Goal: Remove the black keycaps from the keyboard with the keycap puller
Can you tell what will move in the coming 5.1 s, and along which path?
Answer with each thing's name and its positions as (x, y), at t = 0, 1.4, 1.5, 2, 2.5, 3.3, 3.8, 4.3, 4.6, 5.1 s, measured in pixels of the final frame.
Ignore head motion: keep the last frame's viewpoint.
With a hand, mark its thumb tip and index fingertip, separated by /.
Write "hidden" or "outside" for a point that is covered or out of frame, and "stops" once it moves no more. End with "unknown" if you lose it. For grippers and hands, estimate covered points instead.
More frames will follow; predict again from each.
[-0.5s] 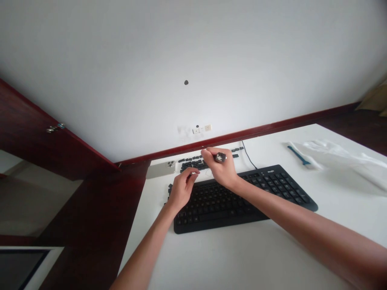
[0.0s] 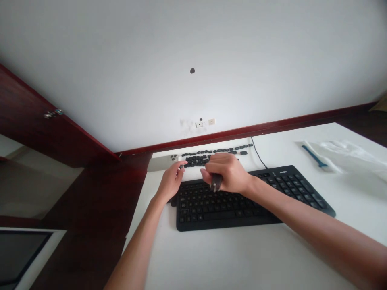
black wire keycap puller: (216, 181) outside outside (202, 198) (216, 169) (216, 171) (216, 174) (210, 185) (212, 184) (208, 185)
left hand: (182, 168)/(187, 163) (185, 169)/(185, 171) (183, 169)/(185, 169) (185, 172)/(187, 172) (198, 176)/(195, 175) (208, 187)/(200, 188) (202, 221)/(199, 205) (204, 223)/(198, 208) stops
right hand: (204, 170)/(219, 180) outside outside (184, 190)/(199, 200) (209, 153)/(219, 163) (206, 159)/(218, 167) (203, 166)/(216, 176) (196, 179)/(210, 187) (197, 177)/(210, 186) (194, 179)/(208, 187)

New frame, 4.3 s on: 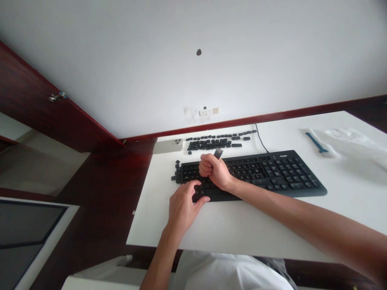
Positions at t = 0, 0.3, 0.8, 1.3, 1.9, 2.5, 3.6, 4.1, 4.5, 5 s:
black wire keycap puller: (213, 163) (215, 162) (212, 163) (205, 165) (195, 217) (199, 221) (204, 223) (204, 238) (211, 214) (250, 130)
left hand: (205, 197)/(201, 184) (205, 197)/(200, 185) (205, 197)/(199, 183) (204, 197)/(199, 185) (194, 195)/(198, 194) (199, 192)/(206, 184) (210, 183)/(220, 173) (212, 183)/(220, 175) unknown
right hand: (201, 157)/(212, 165) (201, 156)/(213, 164) (198, 157)/(211, 165) (191, 163)/(205, 170) (187, 213)/(197, 214) (185, 221)/(194, 223) (187, 220)/(200, 224) (186, 235)/(201, 236) (190, 210)/(207, 216) (231, 119)/(244, 140)

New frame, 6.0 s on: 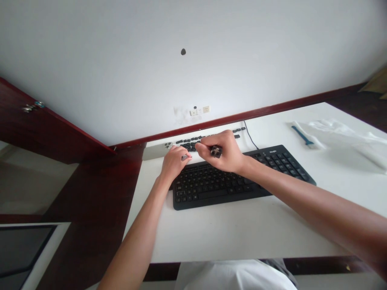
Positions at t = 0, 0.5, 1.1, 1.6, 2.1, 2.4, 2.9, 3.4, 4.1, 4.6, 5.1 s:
black wire keycap puller: (215, 151) (216, 151) (212, 154) (212, 154) (212, 155) (214, 153) (215, 151) (213, 151) (211, 155) (207, 160) (210, 160)
left hand: (190, 157)/(189, 159) (188, 158)/(186, 158) (188, 155)/(189, 156) (185, 156)/(187, 158) (185, 156)/(186, 156) (182, 157)/(183, 156) (181, 157)/(182, 156) (206, 168)/(205, 164) (195, 161)/(194, 162) (203, 199)/(196, 189) (206, 201)/(199, 189)
right hand: (200, 147)/(221, 155) (201, 146)/(221, 154) (197, 149)/(218, 157) (198, 150)/(219, 156) (197, 150)/(217, 157) (199, 149)/(219, 157) (198, 146)/(218, 155) (203, 132)/(219, 140) (203, 136)/(217, 144) (192, 153)/(208, 161) (195, 152)/(211, 159)

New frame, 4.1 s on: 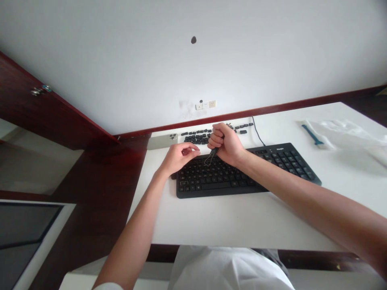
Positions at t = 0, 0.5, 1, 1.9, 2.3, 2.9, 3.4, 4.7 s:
black wire keycap puller: (217, 147) (213, 152) (216, 152) (212, 154) (210, 159) (196, 220) (200, 223) (202, 225)
left hand: (201, 152)/(199, 153) (205, 189)/(200, 179) (208, 191)/(202, 179) (206, 189)/(199, 176) (205, 188)/(200, 180) (192, 187)/(198, 186) (197, 184)/(206, 178) (213, 181)/(225, 174)
right hand: (211, 127)/(224, 136) (199, 144)/(213, 153) (202, 142)/(217, 151) (198, 148)/(214, 156) (194, 156)/(211, 163) (191, 221)/(191, 226) (188, 226)/(193, 228) (192, 220)/(197, 225)

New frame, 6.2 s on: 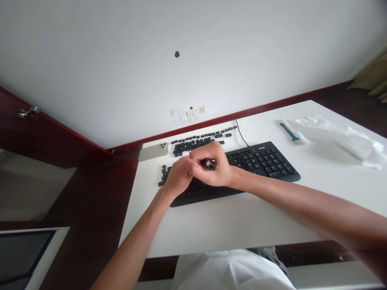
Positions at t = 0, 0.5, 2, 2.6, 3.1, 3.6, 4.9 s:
black wire keycap puller: (209, 164) (220, 130) (205, 147) (205, 147) (204, 148) (209, 140) (205, 150)
left hand: (198, 161)/(199, 165) (188, 154)/(189, 150) (187, 157)/(186, 155) (184, 158)/(185, 157) (180, 156)/(184, 154) (196, 158)/(195, 153) (199, 185)/(193, 177)
right hand: (188, 161)/(210, 170) (200, 124)/(218, 138) (193, 145)/(208, 152) (192, 144)/(208, 152) (191, 146)/(206, 153) (196, 129)/(212, 139) (191, 142)/(208, 147)

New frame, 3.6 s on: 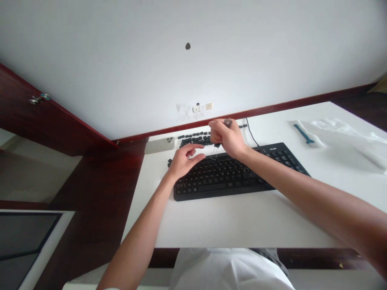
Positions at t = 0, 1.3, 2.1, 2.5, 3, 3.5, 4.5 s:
black wire keycap puller: (222, 135) (216, 145) (214, 153) (212, 154) (203, 161) (196, 221) (199, 224)
left hand: (204, 154)/(204, 149) (206, 181)/(200, 172) (208, 189)/(205, 180) (208, 189)/(201, 176) (207, 188)/(201, 181) (199, 189)/(201, 188) (213, 181)/(222, 169)
right hand: (209, 124)/(225, 135) (202, 136)/(219, 143) (200, 144)/(215, 150) (199, 146)/(214, 153) (188, 160)/(203, 170) (186, 219)/(192, 222) (188, 219)/(193, 225)

